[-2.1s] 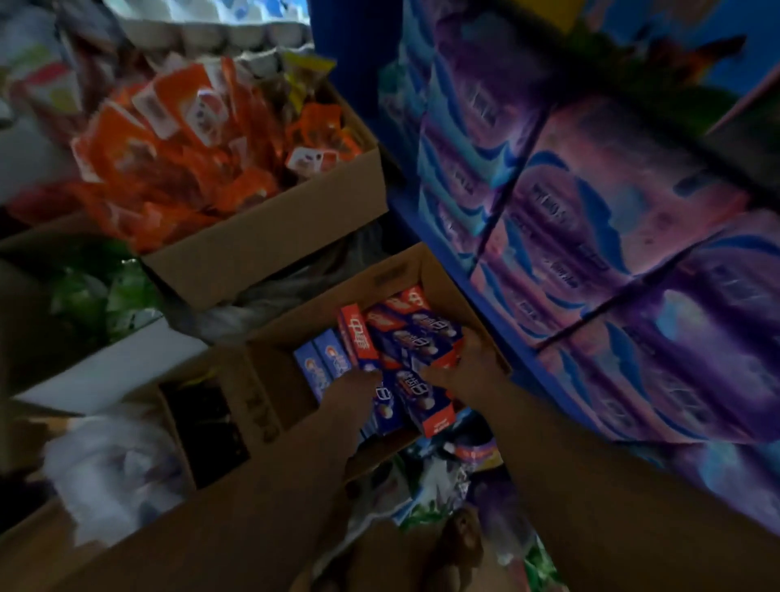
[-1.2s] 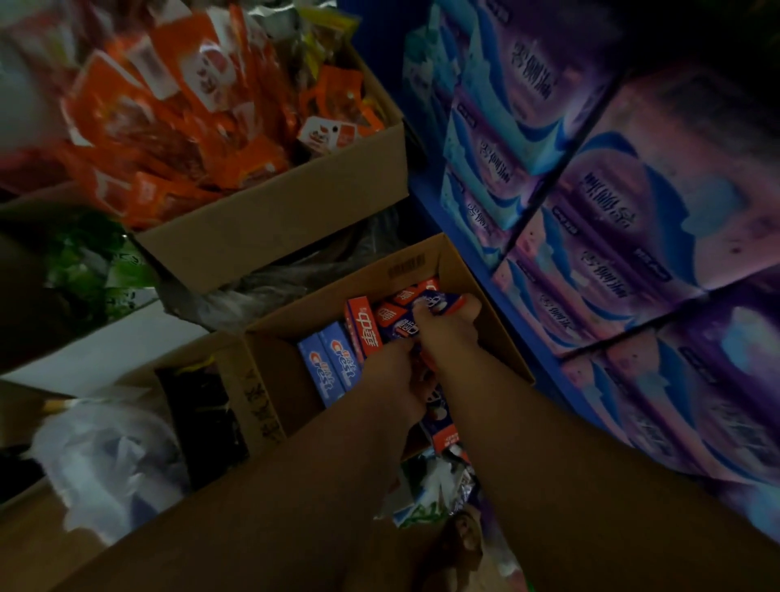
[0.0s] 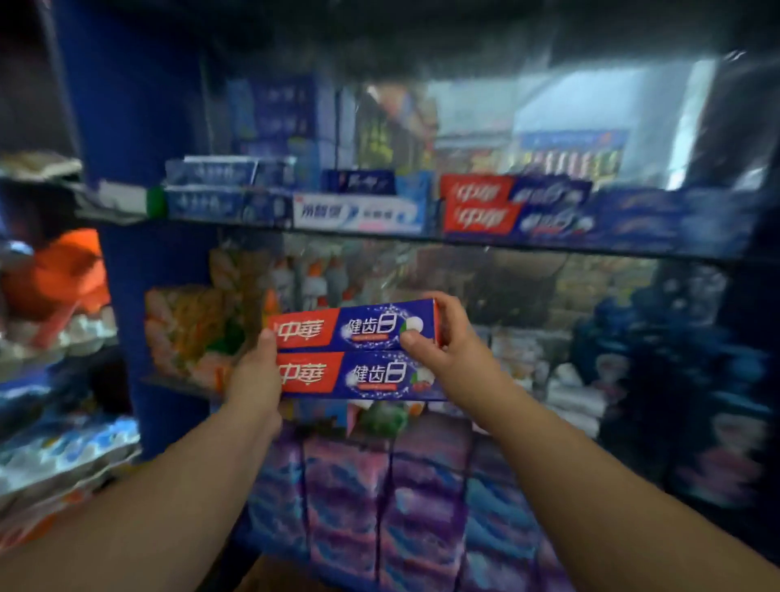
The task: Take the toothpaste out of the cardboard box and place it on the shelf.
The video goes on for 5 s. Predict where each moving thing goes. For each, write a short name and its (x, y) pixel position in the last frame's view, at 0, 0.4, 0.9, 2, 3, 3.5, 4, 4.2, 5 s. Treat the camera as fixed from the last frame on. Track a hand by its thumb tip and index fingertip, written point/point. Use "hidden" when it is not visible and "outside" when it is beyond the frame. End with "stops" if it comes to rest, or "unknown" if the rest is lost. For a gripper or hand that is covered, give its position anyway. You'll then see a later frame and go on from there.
red and blue Zhonghua toothpaste box pair: (356, 350) (528, 210) (511, 199) (512, 193) stops
red and blue Zhonghua toothpaste box: hidden hidden hidden hidden hidden outside outside outside (288, 483)
red and blue Zhonghua toothpaste box: outside outside outside outside outside outside outside outside (269, 522)
left hand: (269, 327)/(291, 349) (425, 175)/(437, 192) (450, 215)/(431, 192) (479, 166)/(465, 182) (332, 333)/(323, 320) outside outside outside (282, 527)/(286, 526)
right hand: (397, 336)/(415, 302) (630, 160)/(646, 164) (571, 180)/(584, 184) (558, 172)/(580, 185) (361, 337)/(368, 314) (284, 578)/(289, 548) outside outside (306, 497)/(305, 490)

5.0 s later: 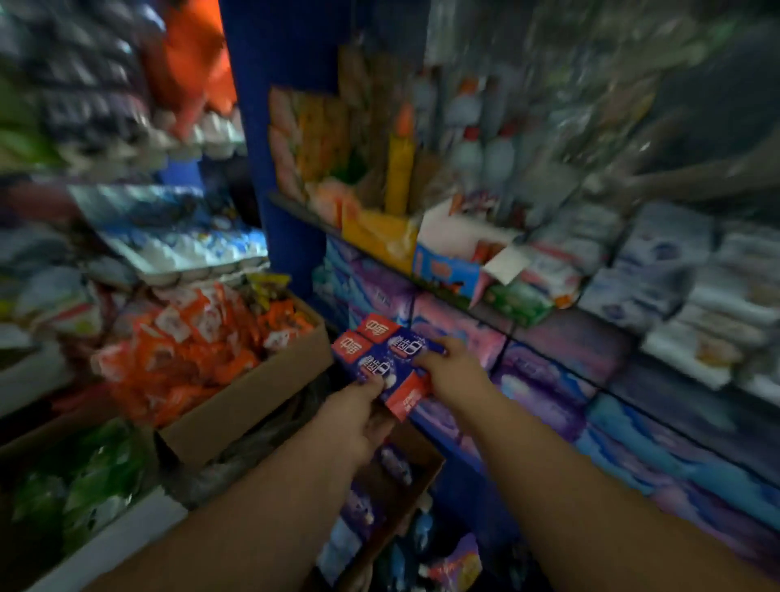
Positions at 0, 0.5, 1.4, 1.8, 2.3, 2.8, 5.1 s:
red and blue Zhonghua toothpaste box: (400, 338) outside outside outside stops
red and blue Zhonghua toothpaste box: (378, 371) (562, 27) outside outside outside outside hidden
left hand: (389, 379)/(392, 377) (655, 57)/outside outside outside outside outside (358, 504)/(358, 513)
right hand: (417, 358)/(417, 350) outside outside outside outside outside (369, 486)/(379, 484)

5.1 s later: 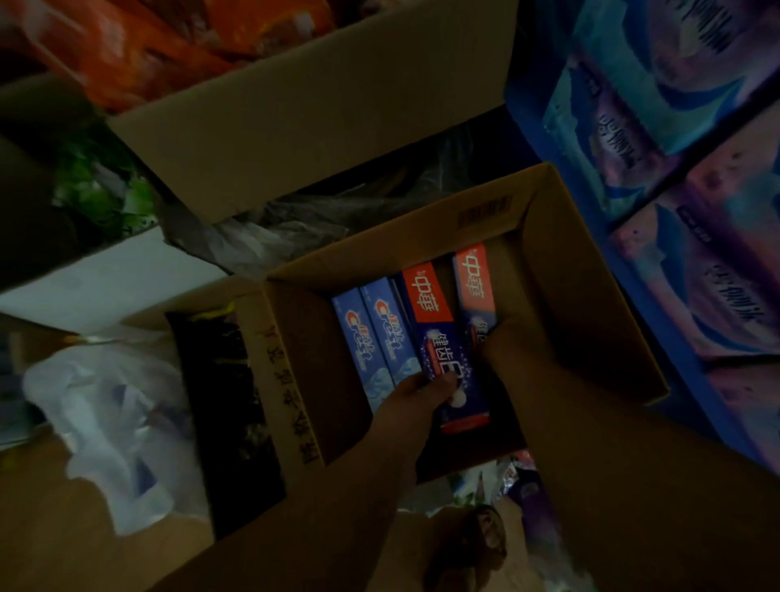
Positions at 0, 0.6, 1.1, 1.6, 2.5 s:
red and blue Zhonghua toothpaste box: (477, 299) (505, 308) hidden hidden hidden
red and blue Zhonghua toothpaste box: (441, 345) (461, 349) hidden hidden hidden
right hand: (480, 340)/(495, 339) (486, 329)/(524, 315) unknown

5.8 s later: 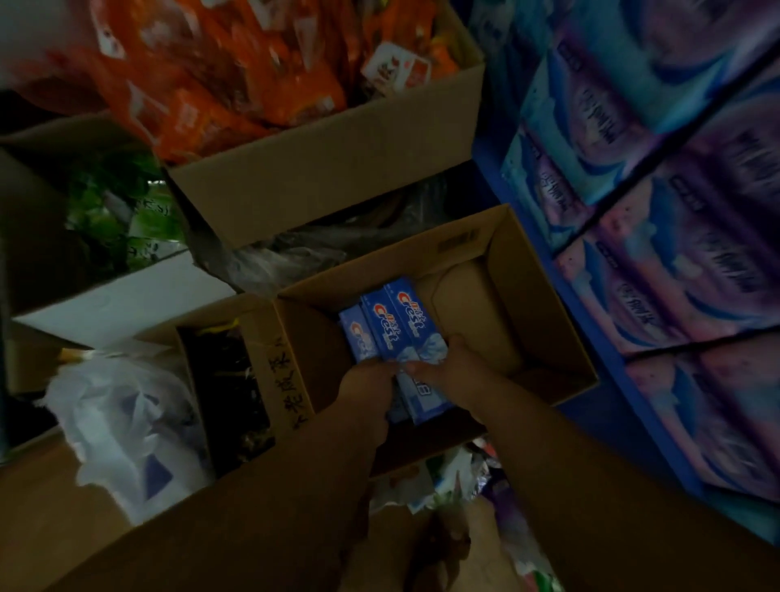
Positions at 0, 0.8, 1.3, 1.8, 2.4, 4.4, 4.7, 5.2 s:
blue Crest toothpaste box pair: (358, 336) (358, 336) (358, 336) (358, 336) (358, 336) (358, 336) (391, 335) (407, 324)

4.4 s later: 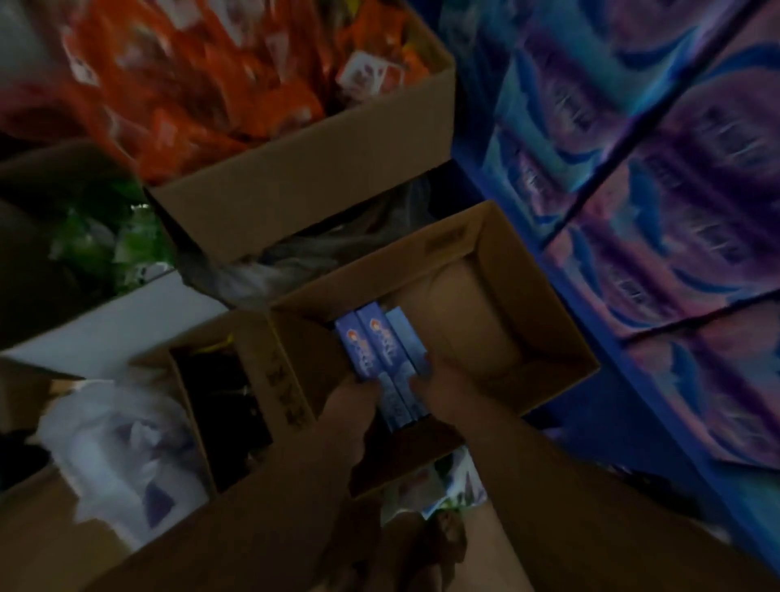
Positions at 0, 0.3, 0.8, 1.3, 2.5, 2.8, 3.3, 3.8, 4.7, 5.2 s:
blue Crest toothpaste box pair: (381, 363) (383, 354) (397, 342) (407, 325) hidden hidden hidden hidden hidden hidden
left hand: (376, 382)/(369, 377) (393, 371)/(394, 373) (413, 363)/(412, 365) (400, 339)/(410, 340) unknown
right hand: (410, 374)/(428, 352) (398, 367)/(401, 358) (408, 358)/(429, 343) (410, 353)/(437, 302) unknown

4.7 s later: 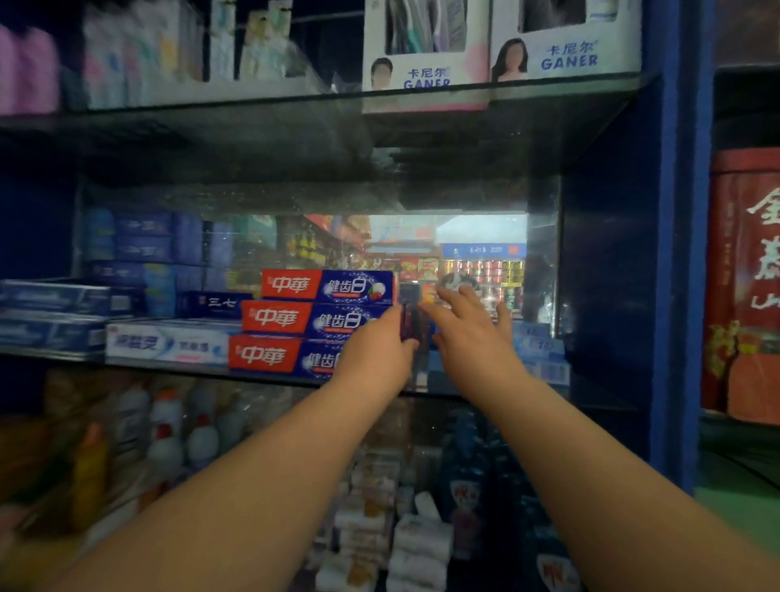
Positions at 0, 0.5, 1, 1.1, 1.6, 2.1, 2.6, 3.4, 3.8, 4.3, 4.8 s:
blue Crest toothpaste box pair: hidden hidden outside outside outside outside outside outside outside (190, 548) (411, 440)
blue Crest toothpaste box: outside outside outside outside outside outside outside outside outside (274, 501) (468, 407)
left hand: (415, 333)/(405, 302) (113, 461)/(116, 414) outside outside outside outside outside outside outside (234, 537)/(252, 494) (435, 433)/(416, 399)
right hand: (437, 333)/(421, 292) (172, 449)/(150, 409) outside outside outside outside outside outside outside (272, 543)/(279, 483) (478, 428)/(469, 374)

